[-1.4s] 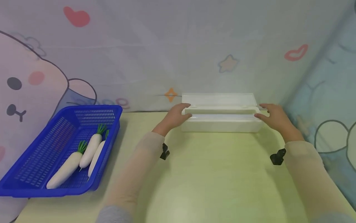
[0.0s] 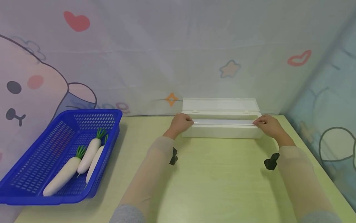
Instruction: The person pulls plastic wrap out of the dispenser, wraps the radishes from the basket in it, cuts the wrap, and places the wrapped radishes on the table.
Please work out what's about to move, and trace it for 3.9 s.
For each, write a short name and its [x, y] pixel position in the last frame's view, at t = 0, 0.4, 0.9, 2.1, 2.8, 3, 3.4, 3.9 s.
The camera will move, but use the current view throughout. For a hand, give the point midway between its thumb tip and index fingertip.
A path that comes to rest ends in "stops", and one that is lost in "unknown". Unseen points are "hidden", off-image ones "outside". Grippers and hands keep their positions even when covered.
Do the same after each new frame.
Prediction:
clear plastic wrap sheet: [223, 123] [224, 122] [224, 121] [225, 120] [225, 118] [226, 118] [227, 116] [227, 115]
left hand: [190, 123] [191, 120] [192, 118] [192, 110] [191, 106] [192, 105] [192, 102] [192, 99]
right hand: [248, 122] [249, 121] [251, 119] [251, 111] [253, 106] [254, 105] [255, 102] [257, 98]

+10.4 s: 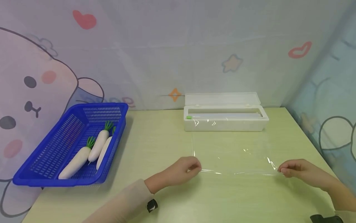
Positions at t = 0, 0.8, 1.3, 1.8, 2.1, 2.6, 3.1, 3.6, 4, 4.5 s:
clear plastic wrap sheet: [233, 147] [231, 152] [229, 152] stops
left hand: [198, 167] [196, 176] [192, 181] [190, 177] [179, 160] [131, 120] [110, 122] [103, 134] [104, 140] [106, 142]
right hand: [274, 168] [265, 178] stops

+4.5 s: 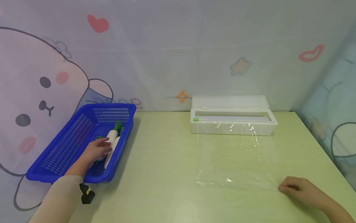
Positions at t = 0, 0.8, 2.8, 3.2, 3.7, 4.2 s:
white toy radish with green leaves: [112, 151] [114, 148] [106, 131] [118, 125] [156, 124] [186, 130]
left hand: [113, 142] [115, 145] [107, 130] [120, 123] [152, 126] [181, 130]

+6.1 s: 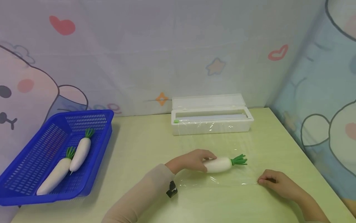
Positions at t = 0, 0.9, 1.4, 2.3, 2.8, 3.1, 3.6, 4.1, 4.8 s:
clear plastic wrap sheet: [216, 155] [216, 155] [216, 154] [217, 154] [217, 155] [217, 154] [217, 152] [216, 149] [214, 146]
left hand: [207, 161] [209, 160] [206, 152] [184, 174] [184, 181] [182, 182] [181, 178] [180, 169] [181, 156]
right hand: [253, 178] [253, 178] [252, 177] [252, 178] [253, 177] [253, 177] [254, 175] [252, 165] [248, 148]

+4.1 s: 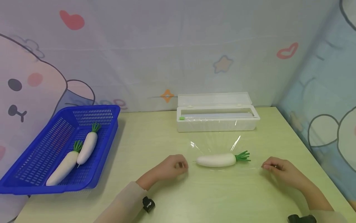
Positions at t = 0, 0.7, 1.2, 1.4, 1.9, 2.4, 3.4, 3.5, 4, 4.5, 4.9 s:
left hand: [185, 166] [186, 153] [185, 153] [185, 154] [185, 155] [184, 148] [208, 161] [208, 161] [204, 158] [203, 156] [203, 154]
right hand: [257, 164] [253, 147] [248, 149] [247, 151] [249, 151] [258, 147] [229, 155] [227, 156] [226, 156] [224, 155] [223, 153]

